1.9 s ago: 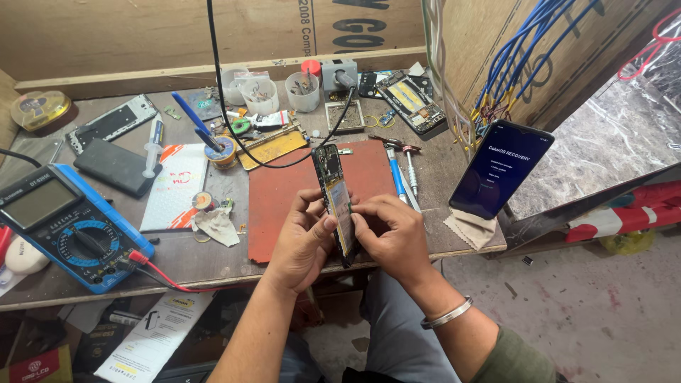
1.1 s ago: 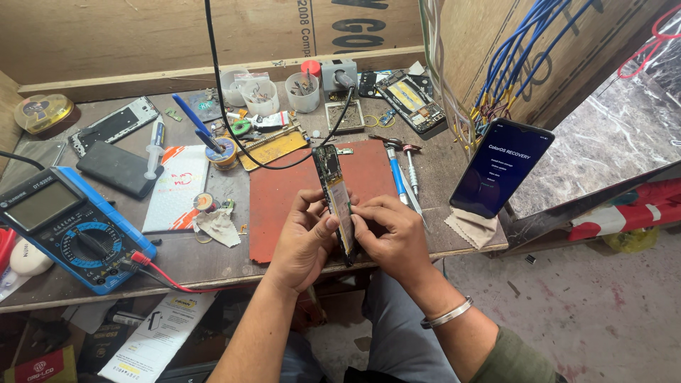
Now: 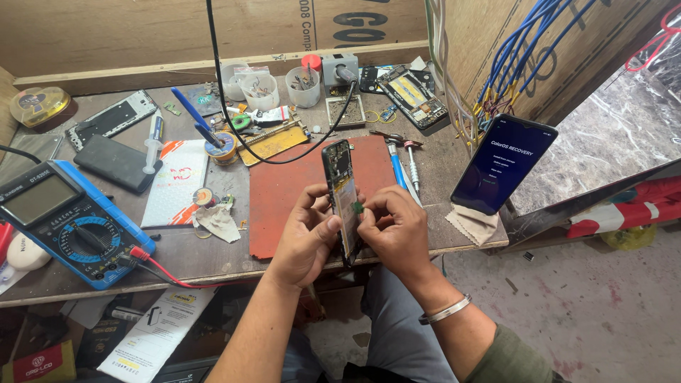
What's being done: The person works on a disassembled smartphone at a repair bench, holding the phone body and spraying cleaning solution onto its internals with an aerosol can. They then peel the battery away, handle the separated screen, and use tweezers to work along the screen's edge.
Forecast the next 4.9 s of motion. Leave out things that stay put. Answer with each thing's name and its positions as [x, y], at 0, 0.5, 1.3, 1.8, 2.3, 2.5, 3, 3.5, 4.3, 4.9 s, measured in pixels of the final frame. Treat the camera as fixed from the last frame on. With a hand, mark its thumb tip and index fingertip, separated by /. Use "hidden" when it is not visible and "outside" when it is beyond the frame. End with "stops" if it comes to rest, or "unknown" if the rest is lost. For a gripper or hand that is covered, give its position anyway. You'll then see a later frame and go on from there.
opened smartphone body: [342, 201] [335, 202] [333, 201] [333, 204] [347, 213] [348, 213] [324, 205] [329, 205] [327, 210] [329, 211]
white phone battery with yellow edges: [347, 213] [340, 213] [340, 213] [341, 217] [350, 223] [351, 223] [334, 217] [339, 218] [336, 220] [337, 225]
left hand: [337, 219]/[337, 186] [323, 210]/[327, 181] [326, 219]/[326, 180] [330, 225]/[329, 186] [346, 240]/[339, 186] [344, 239]/[336, 194] [321, 229]/[324, 182] [333, 234]/[316, 175] [316, 226]/[325, 182] [325, 233]/[342, 195]
right hand: [365, 211]/[368, 208] [358, 210]/[360, 205] [364, 201]/[363, 202] [365, 203]/[361, 202] [361, 206]/[364, 209] [366, 205]/[369, 210] [366, 206]/[365, 191] [358, 216]/[377, 193] [368, 210]/[396, 188] [362, 221]/[363, 186]

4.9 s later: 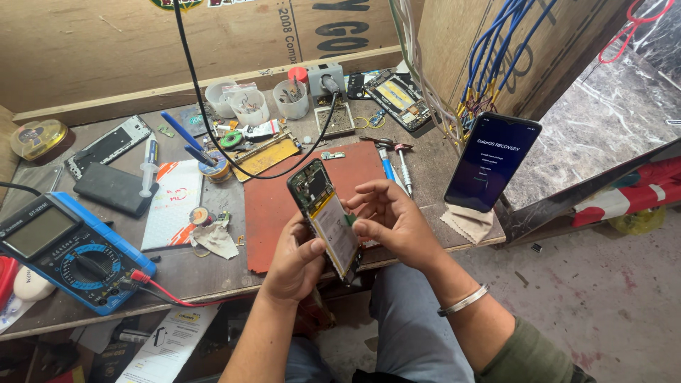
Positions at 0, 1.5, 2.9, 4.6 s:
white phone battery with yellow edges: [334, 233] [338, 240] [323, 243] hidden
left hand: [321, 242]/[337, 202] [319, 246]/[338, 203] [298, 222]/[335, 207] unknown
right hand: [359, 227]/[358, 192] [360, 222]/[362, 194] [352, 231]/[373, 209] outside

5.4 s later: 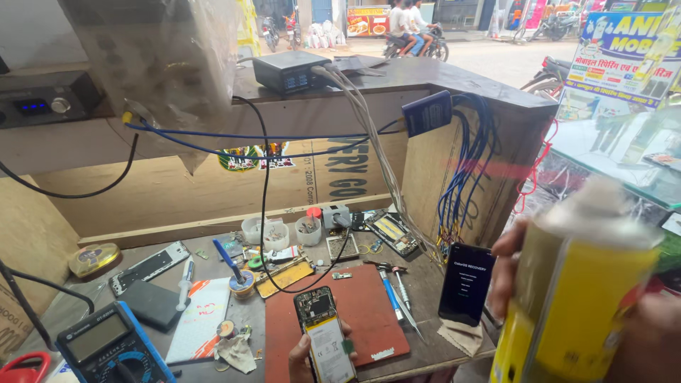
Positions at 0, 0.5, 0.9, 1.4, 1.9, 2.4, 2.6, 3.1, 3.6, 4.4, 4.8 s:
yellow aerosol can with red straw: [569, 309] outside outside outside outside outside outside outside outside outside outside
left hand: [302, 326]/[336, 300] [291, 335]/[327, 311] [291, 330]/[325, 302] [290, 331]/[322, 306] [290, 330]/[327, 310] [297, 331]/[329, 295] [297, 332]/[329, 295] [296, 333]/[331, 296] [296, 333]/[332, 298] [294, 329]/[333, 301] [292, 327]/[331, 298]
right hand: [615, 304]/[592, 230] outside/[508, 335] outside/[448, 378] outside/[432, 378] outside/[437, 380] outside/[414, 348] outside/[413, 345] outside/[416, 350] outside/[411, 333] outside/[383, 365] outside

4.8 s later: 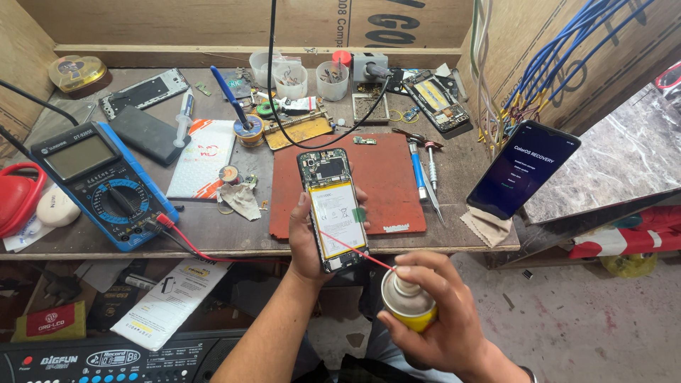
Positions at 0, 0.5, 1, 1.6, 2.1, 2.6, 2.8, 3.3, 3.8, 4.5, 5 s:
opened smartphone body: [333, 210] [330, 209] [309, 211] [318, 212] [330, 214] [339, 217] [334, 219] stops
white phone battery with yellow edges: [337, 219] [334, 218] [314, 221] [323, 222] [335, 225] [340, 231] [335, 232] stops
yellow aerosol can with red straw: [409, 315] [447, 345] outside [637, 147] stops
left hand: [301, 190]/[348, 168] [297, 191]/[345, 166] [280, 191]/[328, 169] [288, 195]/[334, 171] [300, 199]/[344, 178] [311, 203]/[359, 182] [310, 205]/[359, 172] stops
right hand: [384, 316]/[404, 271] [430, 349]/[472, 299] outside outside [377, 239]/[383, 244] [359, 224]/[368, 232] [353, 228]/[363, 237] [360, 229]/[368, 242] [361, 232]/[369, 245] [362, 232]/[369, 251] [362, 232]/[368, 251]

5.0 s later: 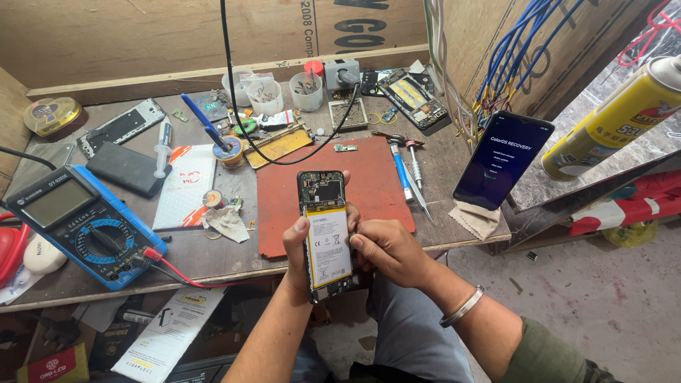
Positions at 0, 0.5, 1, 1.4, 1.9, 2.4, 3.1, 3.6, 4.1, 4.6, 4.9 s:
opened smartphone body: [326, 235] [326, 236] [325, 236] [325, 236] [325, 237] [316, 230] [328, 223] [312, 229] [285, 245] [320, 249] [326, 226]
white phone battery with yellow edges: [329, 248] [329, 249] [329, 249] [328, 250] [328, 250] [334, 244] [355, 249] [375, 253] [398, 221] [361, 182] [363, 181]
left hand: [299, 218]/[347, 176] [301, 222]/[348, 177] [299, 220]/[348, 179] [299, 219]/[348, 179] [299, 219]/[348, 179] [298, 218]/[336, 178] [329, 229]/[333, 182] [355, 243]/[271, 188] [311, 262]/[251, 197] [278, 228]/[333, 220] [283, 205]/[346, 196]
right hand: [356, 238]/[364, 256] [355, 239]/[365, 257] [356, 241]/[361, 259] [355, 240]/[361, 258] [355, 242]/[360, 258] [362, 240]/[351, 248] [366, 246]/[382, 216] [364, 255]/[376, 245] [390, 214]/[401, 202] [366, 177]/[377, 143] [392, 205]/[392, 201]

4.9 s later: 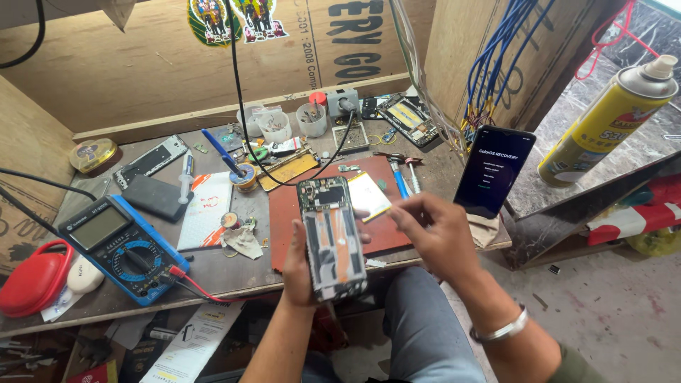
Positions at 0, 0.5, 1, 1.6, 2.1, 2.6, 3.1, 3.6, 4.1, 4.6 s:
opened smartphone body: [332, 238] [298, 234] [313, 233] [334, 236] [335, 238] stops
left hand: [292, 220]/[350, 209] [246, 230]/[306, 201] [268, 226]/[320, 203] [296, 229]/[352, 216] [330, 233]/[346, 217] [337, 231]/[351, 218] [292, 236]/[324, 197] [292, 236]/[327, 193] stops
right hand: [394, 216]/[395, 213] [427, 246]/[426, 234] [386, 276]/[380, 260] [392, 260]/[400, 262] [361, 240]/[354, 231] [365, 247]/[355, 236] [341, 237]/[338, 227] [337, 240]/[338, 229] stops

